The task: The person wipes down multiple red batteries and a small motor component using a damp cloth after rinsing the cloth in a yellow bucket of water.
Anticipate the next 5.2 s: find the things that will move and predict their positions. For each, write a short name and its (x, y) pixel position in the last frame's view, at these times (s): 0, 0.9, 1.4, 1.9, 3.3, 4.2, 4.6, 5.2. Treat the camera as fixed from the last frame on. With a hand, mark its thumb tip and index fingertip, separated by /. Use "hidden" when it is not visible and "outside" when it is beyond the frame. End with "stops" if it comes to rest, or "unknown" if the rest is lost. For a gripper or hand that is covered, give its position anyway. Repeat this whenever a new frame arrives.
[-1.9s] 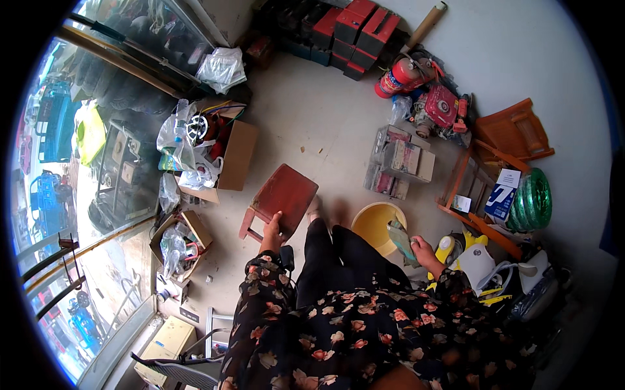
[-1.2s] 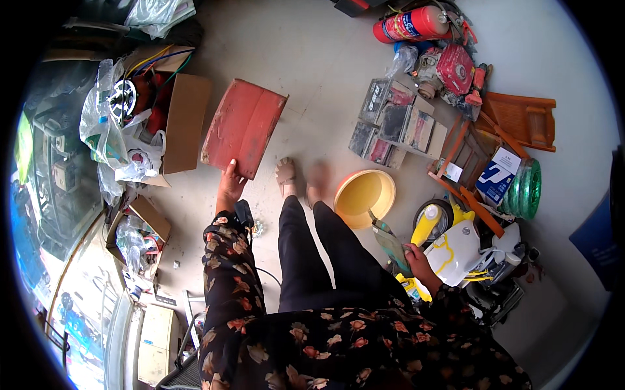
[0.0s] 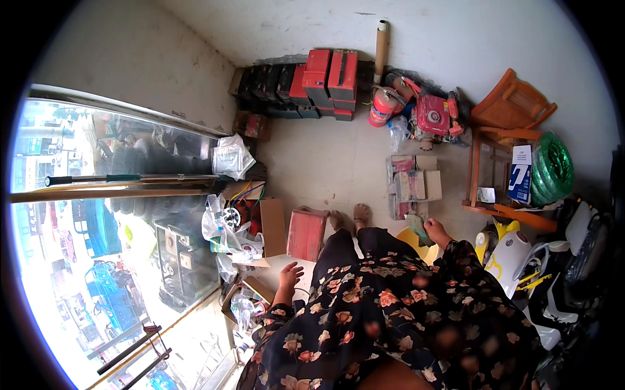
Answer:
small red wooden stool: (308, 234) (308, 234) (308, 234) (308, 234) (306, 200) (317, 168) hidden hidden
olive green cloth: (418, 228) (425, 232) (372, 174) (358, 183) (348, 161) (368, 139) (334, 123) (280, 74)
left hand: (295, 267)/(296, 262) (280, 238)/(282, 233) (268, 224)/(272, 219) (305, 194)/(310, 186) (307, 211)/(306, 210) (359, 148)/(363, 148) (333, 116)/(339, 115) (278, 77)/(275, 66)
right hand: (424, 222)/(426, 221) (429, 222)/(430, 224) (384, 173)/(378, 182) (364, 194)/(368, 191) (352, 167)/(357, 165) (367, 145)/(374, 145) (336, 128)/(342, 128) (352, 138)/(355, 132)

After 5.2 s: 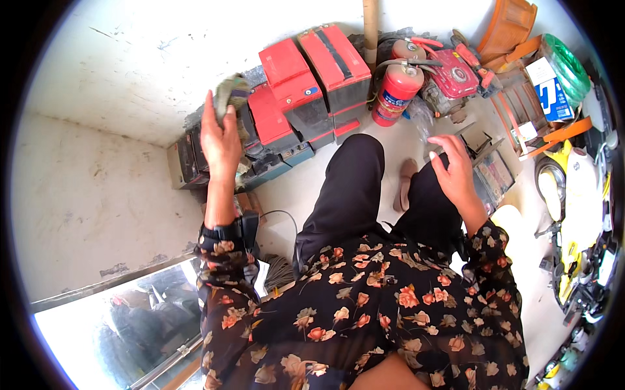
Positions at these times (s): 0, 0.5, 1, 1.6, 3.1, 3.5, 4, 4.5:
olive green cloth: (231, 100) (284, 117) (278, 64) (298, 80) (288, 81) (269, 63) (309, 84) (358, 82)
left hand: (229, 108)/(214, 93) (284, 84)/(287, 77) (285, 87)/(289, 69) (284, 107)/(300, 89) (270, 105)/(279, 85) (264, 72)/(263, 58) (335, 98)/(348, 85) (318, 79)/(317, 64)
right hand: (434, 155)/(433, 142) (409, 154)/(408, 146) (410, 155)/(410, 148) (412, 154)/(411, 146) (417, 154)/(417, 148) (417, 153)/(418, 150) (406, 153)/(407, 140) (366, 68)/(379, 41)

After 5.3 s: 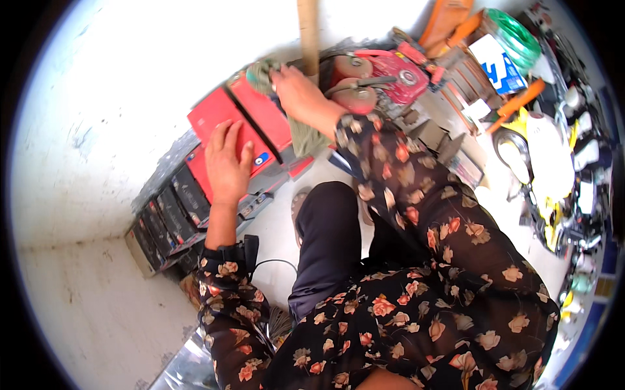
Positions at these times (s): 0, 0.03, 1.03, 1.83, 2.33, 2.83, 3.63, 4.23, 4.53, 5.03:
olive green cloth: (276, 90) (278, 90) (254, 110) (303, 126) (290, 158) (298, 149) (283, 165) (251, 191) (203, 184) (208, 130)
left hand: (248, 143)/(238, 123) (248, 142)/(238, 123) (248, 143)/(238, 123) (247, 141)/(238, 123) (253, 134)/(247, 112) (269, 129)/(274, 109) (266, 131)/(270, 111) (231, 223)/(218, 205) (204, 191)/(187, 181) (200, 107)/(185, 103)
right hand: (281, 86)/(277, 72) (288, 93)/(283, 78) (277, 118)/(273, 108) (318, 137)/(316, 117) (283, 167)/(285, 158) (286, 158)/(295, 141) (278, 173)/(280, 174) (272, 185)/(273, 184) (275, 162)/(268, 133) (265, 175)/(264, 136)

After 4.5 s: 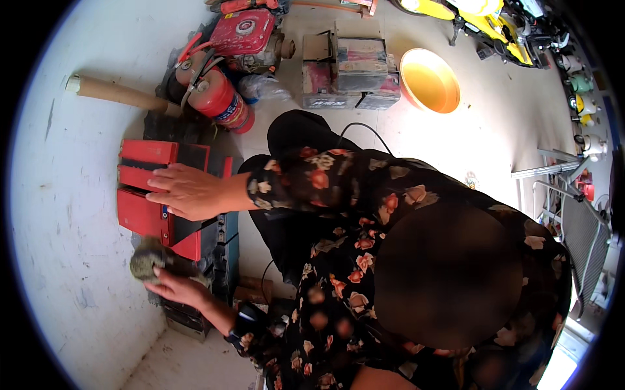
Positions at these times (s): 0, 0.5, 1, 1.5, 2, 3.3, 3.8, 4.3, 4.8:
olive green cloth: (156, 262) (143, 215) (172, 225) (148, 223) (194, 238) (183, 241) (157, 225) (195, 268) (164, 259)
left hand: (158, 268)/(149, 268) (124, 209)/(116, 214) (172, 236)/(158, 230) (127, 231)/(132, 222) (193, 248)/(185, 237) (191, 240)/(186, 236) (154, 222)/(150, 224) (193, 265)/(186, 270) (158, 254)/(156, 260)
right hand: (173, 210)/(150, 199) (186, 218)/(160, 196) (191, 220)/(159, 199) (191, 214)/(159, 201) (154, 220)/(133, 209) (159, 216)/(136, 209) stops

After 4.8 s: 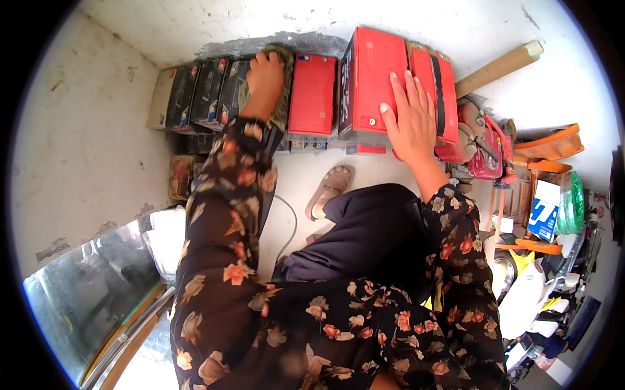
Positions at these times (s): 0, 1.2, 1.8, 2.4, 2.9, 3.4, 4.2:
olive green cloth: (275, 70) (244, 110) (241, 91) (238, 69) (212, 119) (212, 68) (182, 75)
left hand: (282, 63)/(273, 59) (245, 105)/(234, 100) (244, 85)/(234, 79) (243, 63)/(232, 59) (213, 115)/(200, 111) (212, 63)/(202, 61) (189, 75)/(180, 73)

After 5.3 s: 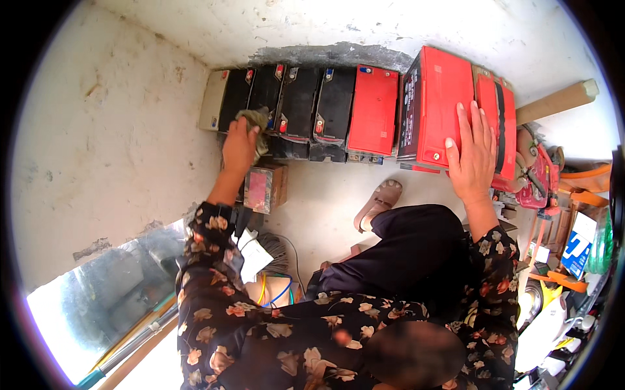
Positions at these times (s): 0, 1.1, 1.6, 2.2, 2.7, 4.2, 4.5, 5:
olive green cloth: (254, 125) (294, 87) (220, 102) (215, 116) (218, 94) (265, 188) (262, 181) (261, 204)
left hand: (256, 126)/(246, 119) (298, 73)/(286, 68) (223, 93)/(211, 77) (218, 125)/(211, 116) (219, 82)/(214, 77) (269, 204)/(257, 186) (271, 189)/(262, 168) (266, 217)/(254, 197)

